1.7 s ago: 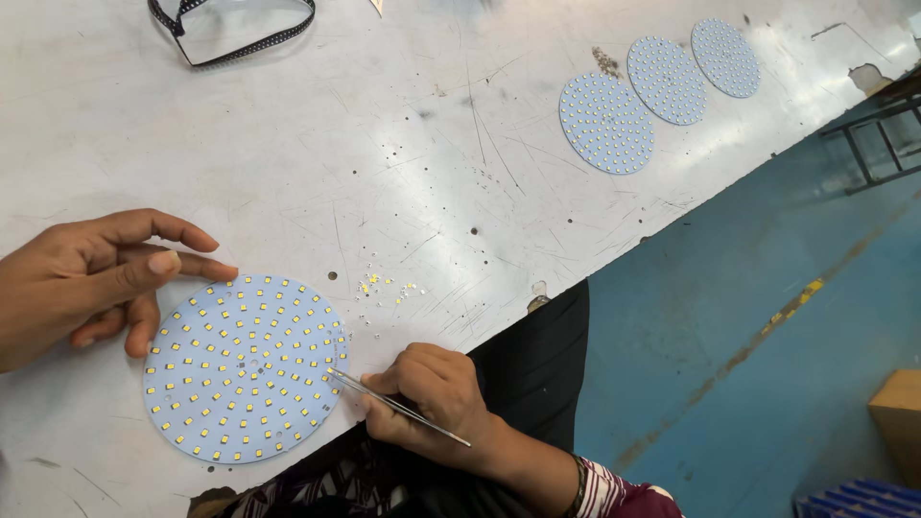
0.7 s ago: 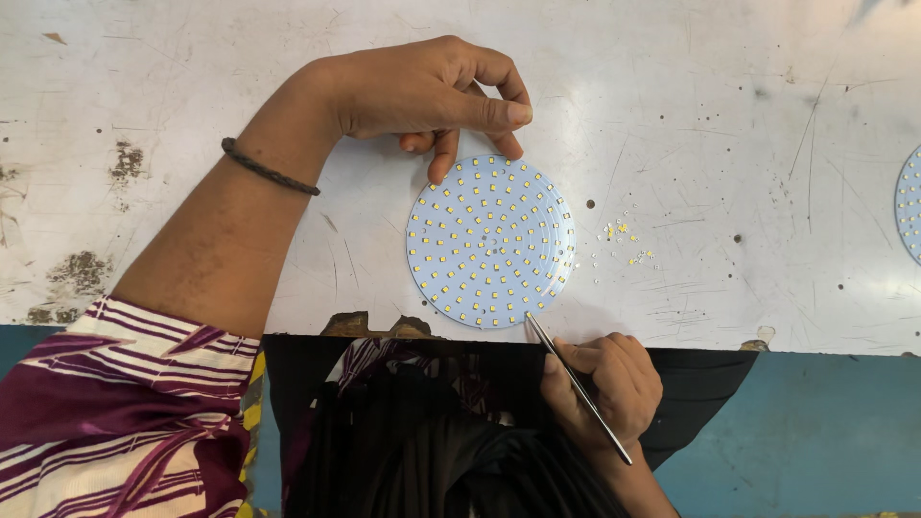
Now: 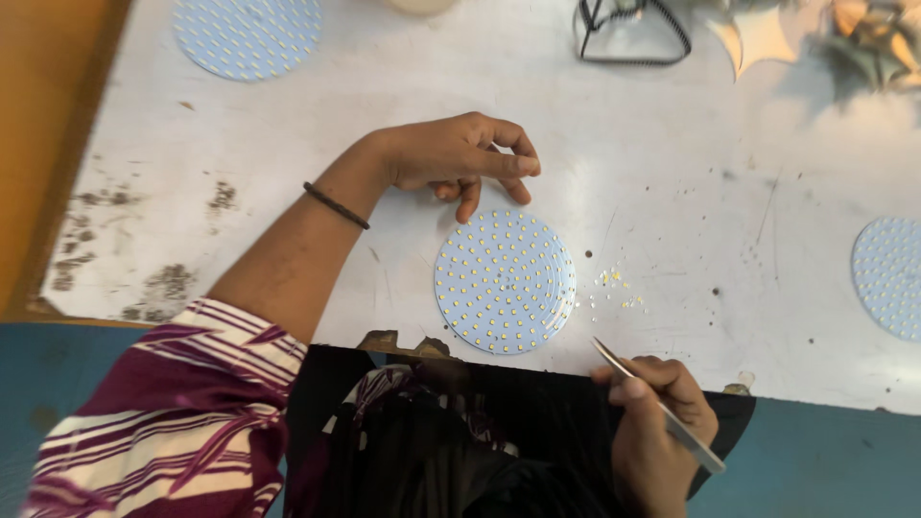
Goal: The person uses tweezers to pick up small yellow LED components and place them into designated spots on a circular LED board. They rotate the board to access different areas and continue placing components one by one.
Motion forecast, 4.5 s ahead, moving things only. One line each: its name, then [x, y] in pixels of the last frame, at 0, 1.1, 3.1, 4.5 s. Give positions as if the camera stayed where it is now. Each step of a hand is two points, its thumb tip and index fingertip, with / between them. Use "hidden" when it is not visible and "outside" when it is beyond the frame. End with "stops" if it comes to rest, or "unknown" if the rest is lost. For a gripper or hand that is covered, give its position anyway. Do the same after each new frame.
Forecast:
metal tweezers: [658, 406] [696, 388] [748, 302] [754, 308]
round board filled with yellow LEDs: [504, 282] [527, 267] hidden [150, 192]
left hand: [530, 165]/[525, 172] [441, 182]/[450, 168] unknown
right hand: [628, 376]/[623, 381] [686, 354]/[662, 355] [737, 284]/[722, 283] [734, 278]/[724, 276]

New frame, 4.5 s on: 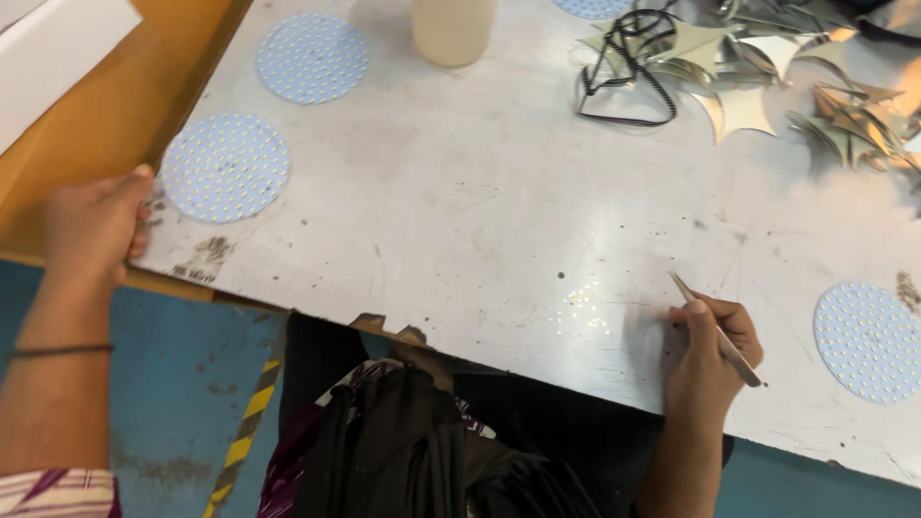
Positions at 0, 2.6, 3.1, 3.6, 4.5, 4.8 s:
metal tweezers: [715, 331] [710, 313] [699, 300] [737, 311] [743, 322] [748, 319]
round board with bare solder pads: [591, 4] [520, 138] [498, 152] [479, 164] [495, 221] [501, 227]
left hand: [149, 172]/[146, 187] [550, 87]/[540, 89] unknown
right hand: [697, 300]/[690, 300] [690, 286]/[685, 286] [684, 279]/[677, 285] [723, 287]/[715, 293] [725, 296]/[717, 301] [730, 293]/[719, 296]

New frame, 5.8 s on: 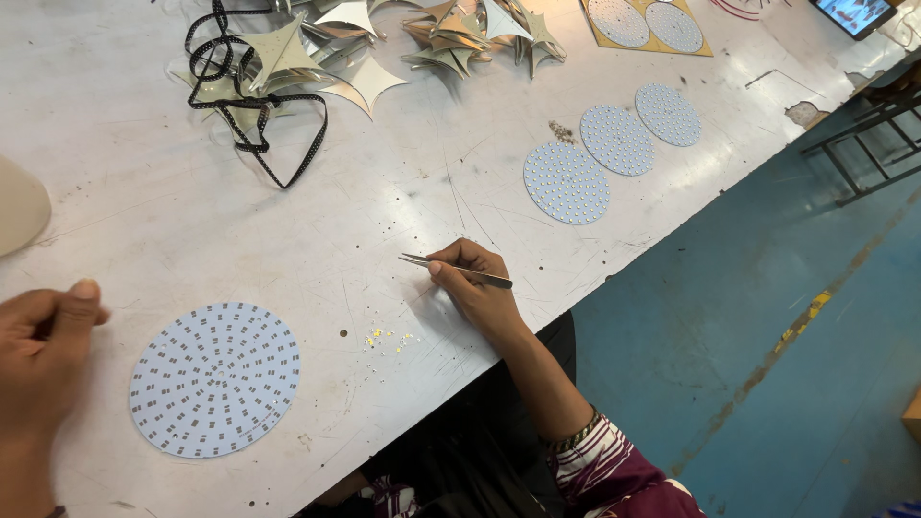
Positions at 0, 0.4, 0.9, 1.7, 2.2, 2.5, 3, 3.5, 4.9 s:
metal tweezers: [458, 270] [456, 271] [468, 260] [409, 331] [418, 338] [431, 333] [353, 278] [412, 346] [439, 419]
pile of tiny yellow LED chips: [384, 338] [384, 338] [384, 338] [340, 365] [343, 342] [369, 337] [347, 348] [362, 374] [377, 350]
left hand: [84, 299]/[96, 322] [68, 316]/[57, 322] [84, 303]/[87, 305] [100, 319]/[156, 331] [100, 324]/[159, 334] [102, 324]/[161, 337] [98, 332]/[159, 338] [106, 336]/[162, 340] [134, 339]/[187, 343]
right hand: [432, 264]/[432, 267] [431, 265]/[431, 268] [447, 248]/[441, 258] [395, 338]/[388, 343] [411, 328]/[401, 337] [419, 315]/[408, 318] [329, 273]/[329, 283] [398, 357]/[391, 362] [412, 422]/[414, 403]

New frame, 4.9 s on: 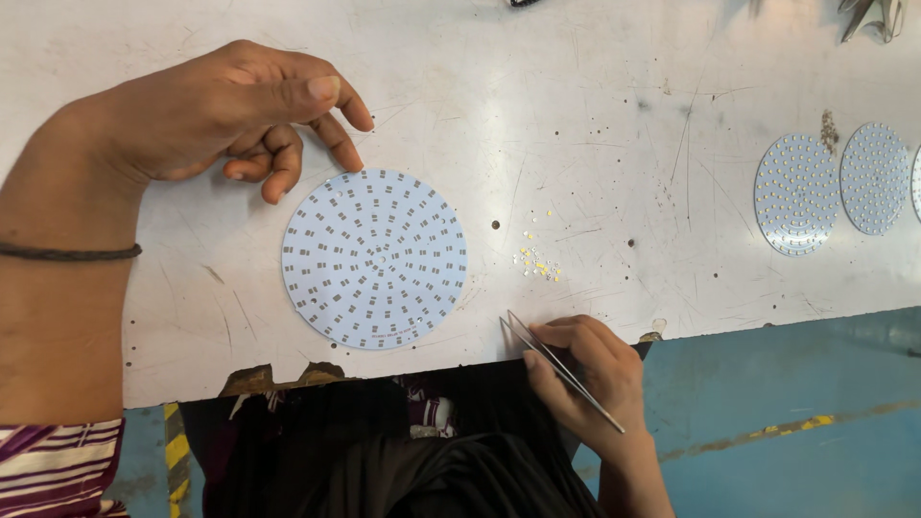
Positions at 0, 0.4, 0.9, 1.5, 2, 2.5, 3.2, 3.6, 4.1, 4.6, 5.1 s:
metal tweezers: [566, 371] [578, 341] [574, 336] [532, 348] [463, 337] [457, 338] [568, 310] [566, 311] [435, 325] [437, 315] [585, 296]
tiny yellow LED chip: hidden hidden hidden [472, 282] [406, 276] [399, 278] stops
tiny yellow LED chip: hidden hidden hidden hidden hidden hidden hidden [518, 250] [382, 262] stops
left hand: [331, 92]/[357, 123] [328, 90]/[357, 128] [326, 103]/[354, 133] [341, 103]/[352, 120] [351, 117]/[361, 138] [351, 126]/[360, 137] [354, 122]/[375, 139] [350, 129]/[376, 136] [354, 129]/[363, 145] [351, 129]/[362, 146] [358, 132]/[369, 134]
right hand: [534, 355]/[543, 337] [552, 306]/[566, 311] [547, 299]/[561, 299] [503, 319]/[507, 309] [426, 314]/[439, 302] [422, 318]/[439, 307] [538, 278]/[555, 273] [543, 284]/[549, 276] [397, 301]/[413, 291] [398, 297]/[411, 285] [560, 259]/[565, 258]

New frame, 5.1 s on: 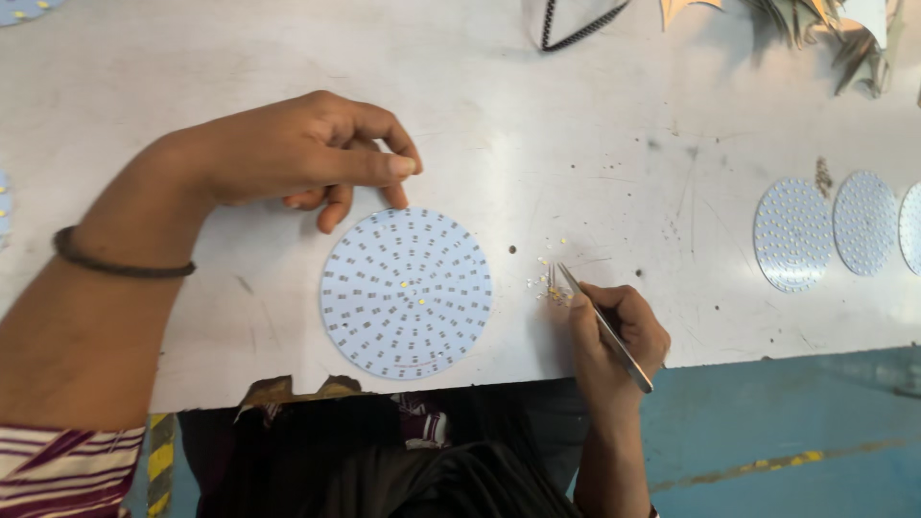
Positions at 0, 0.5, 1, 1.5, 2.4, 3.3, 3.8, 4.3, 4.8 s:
metal tweezers: [603, 328] [588, 324] [586, 324] [589, 324] [458, 329] [612, 306] [612, 307] [454, 320] [446, 320]
tiny yellow LED chip: hidden hidden hidden [544, 261] [400, 269] [406, 277] stops
tiny yellow LED chip: hidden hidden hidden hidden hidden hidden [574, 242] [385, 266] [379, 265]
left hand: [408, 168]/[411, 166] [408, 170]/[411, 173] [409, 171]/[411, 171] [412, 172]/[414, 169] [411, 174]/[412, 173] [427, 173]/[428, 171] [422, 176]/[427, 167] [402, 179]/[403, 176] [405, 180]/[406, 179]
right hand: [579, 290]/[585, 289] [557, 293]/[575, 296] [554, 291]/[571, 295] [561, 293]/[573, 296] [421, 309]/[438, 298] [588, 274]/[598, 274] [592, 274]/[599, 274] [414, 304]/[429, 293] [405, 301]/[424, 291]

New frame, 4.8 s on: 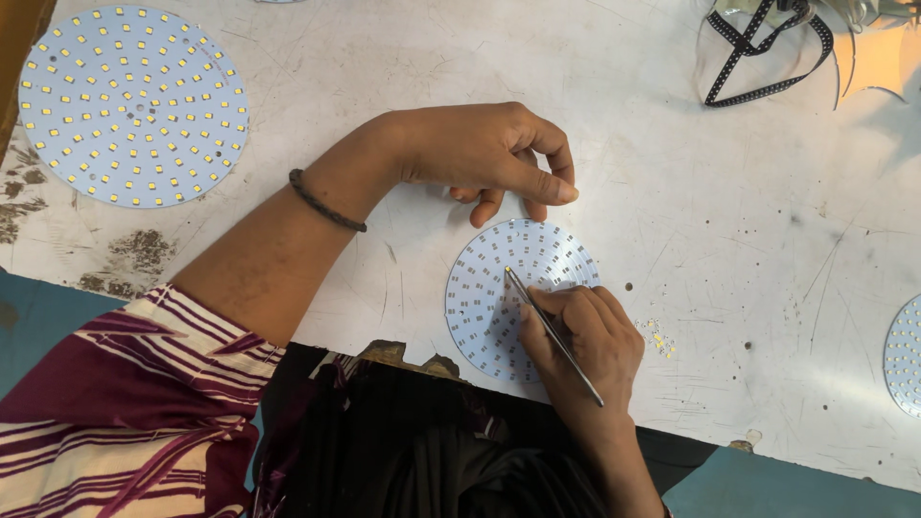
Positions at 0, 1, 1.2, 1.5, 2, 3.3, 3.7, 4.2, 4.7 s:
metal tweezers: [555, 338] [688, 410] [689, 412] [688, 411] [657, 400] [697, 409] [707, 434] [709, 423] [709, 425]
round board with bare solder pads: [522, 299] [522, 299] [522, 299] [522, 299] [522, 299] [525, 320] [528, 322] [531, 323] [537, 322]
tiny yellow LED chip: [508, 269] [523, 283] stops
tiny yellow LED chip: hidden hidden hidden hidden [609, 320] [510, 310] stops
left hand: [567, 199]/[557, 197] [569, 205]/[565, 195] [566, 203]/[563, 195] [565, 201]/[562, 194] [568, 211]/[564, 202] [566, 228]/[565, 222] [569, 238]/[571, 220] [557, 239]/[554, 225] [560, 240]/[558, 226]
right hand: [521, 309]/[541, 305] [668, 370]/[680, 378] [665, 368]/[678, 380] [663, 367]/[680, 382] [629, 359]/[644, 361] [669, 358]/[675, 363] [679, 391]/[692, 395] [678, 378]/[697, 399] [677, 380]/[693, 396]

